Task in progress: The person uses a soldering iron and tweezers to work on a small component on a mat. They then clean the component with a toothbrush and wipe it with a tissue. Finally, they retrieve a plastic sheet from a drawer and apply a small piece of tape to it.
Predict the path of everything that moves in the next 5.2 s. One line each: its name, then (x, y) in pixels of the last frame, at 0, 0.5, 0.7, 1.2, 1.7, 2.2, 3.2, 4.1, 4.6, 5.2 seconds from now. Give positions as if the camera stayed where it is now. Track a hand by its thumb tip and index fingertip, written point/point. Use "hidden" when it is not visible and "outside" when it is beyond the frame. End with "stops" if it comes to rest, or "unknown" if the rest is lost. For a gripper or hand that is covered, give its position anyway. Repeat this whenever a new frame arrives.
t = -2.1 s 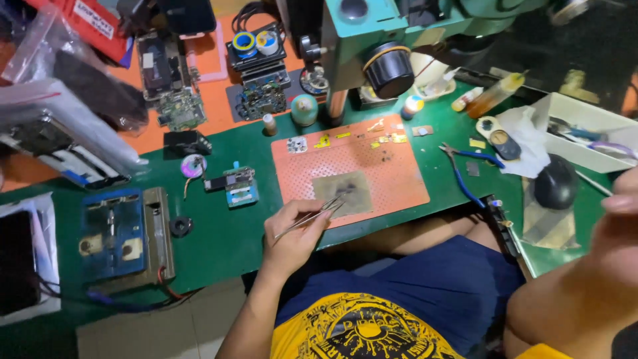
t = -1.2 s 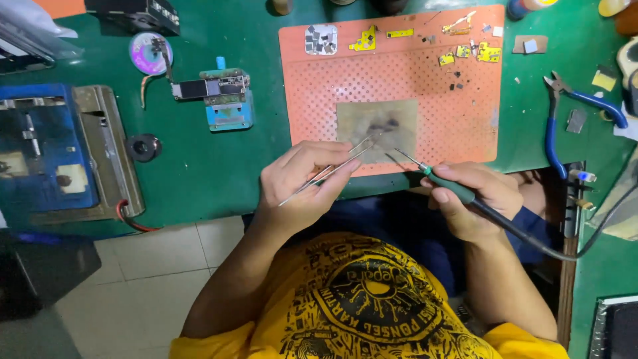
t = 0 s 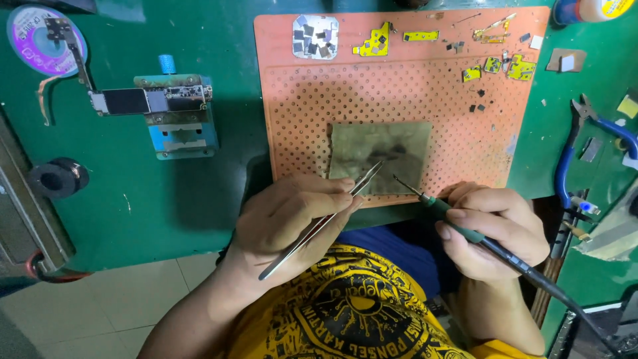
green-handled soldering iron: (467, 230) (467, 226) (462, 226) (455, 227) stops
right hand: (441, 224)/(454, 215) (448, 235)/(448, 214) (438, 225)/(449, 203) (430, 219)/(442, 205) (428, 219)/(439, 207) stops

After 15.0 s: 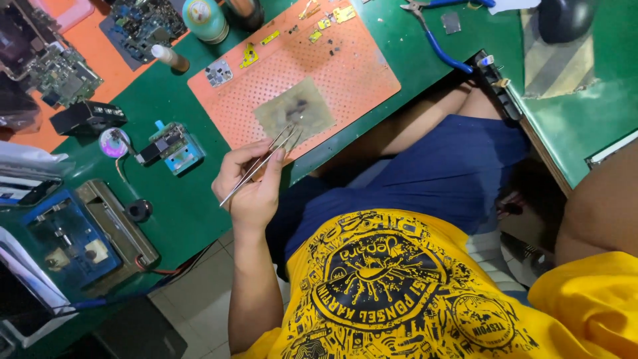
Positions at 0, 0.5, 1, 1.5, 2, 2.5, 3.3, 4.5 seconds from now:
purple and white toothbrush: hidden hidden hidden (340, 132) (334, 126) (343, 124) (355, 134) (348, 139)
left hand: (282, 150)/(264, 152) (282, 153)/(266, 153) (278, 155)/(266, 156) (272, 152)/(264, 153) (270, 151)/(264, 153) (273, 142)/(271, 143) (276, 142)/(265, 143) (269, 149)/(261, 153)

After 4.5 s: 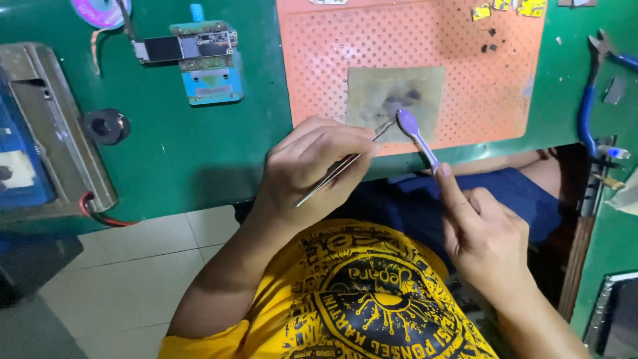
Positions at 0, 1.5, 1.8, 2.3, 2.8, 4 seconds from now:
metal tweezers: (345, 164) (331, 160) (342, 151) (340, 149) (345, 146) (349, 147)
purple and white toothbrush: (430, 156) (451, 134) (442, 136) stops
left hand: (375, 148)/(367, 152) (365, 140)/(362, 145) (370, 131)/(364, 140) (373, 126)/(366, 133) (378, 126)/(371, 133) (380, 129)/(374, 134)
right hand: (454, 204)/(443, 168) (466, 186)/(466, 155) (458, 186)/(457, 154) (455, 180)/(458, 153) stops

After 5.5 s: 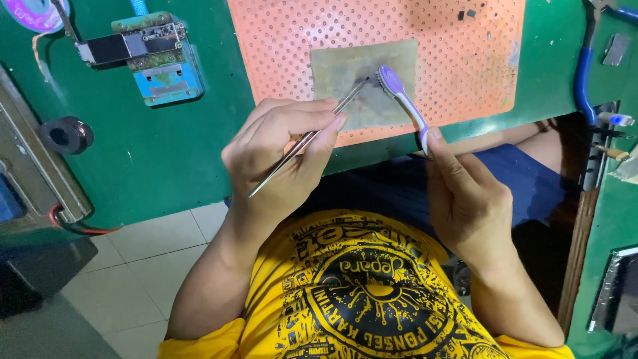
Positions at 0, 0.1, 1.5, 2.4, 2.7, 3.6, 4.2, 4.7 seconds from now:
metal tweezers: (308, 138) (306, 138) (298, 146) (294, 195) (292, 197) (305, 199) (493, 228) hidden
purple and white toothbrush: (418, 120) (418, 120) (630, 101) outside stops
blue-handled cutting pliers: (599, 32) (599, 32) (599, 32) (612, 31) outside hidden hidden hidden
left hand: (339, 116)/(332, 121) (338, 117)/(330, 120) (332, 125)/(321, 127) (341, 158)/(316, 150) (339, 160)/(321, 150) (336, 183)/(303, 173) (419, 219)/(423, 213) (376, 86)/(376, 79)
right hand: (435, 164)/(434, 136) (435, 164)/(434, 136) (571, 150)/(579, 123) (582, 75)/(588, 75) outside unknown

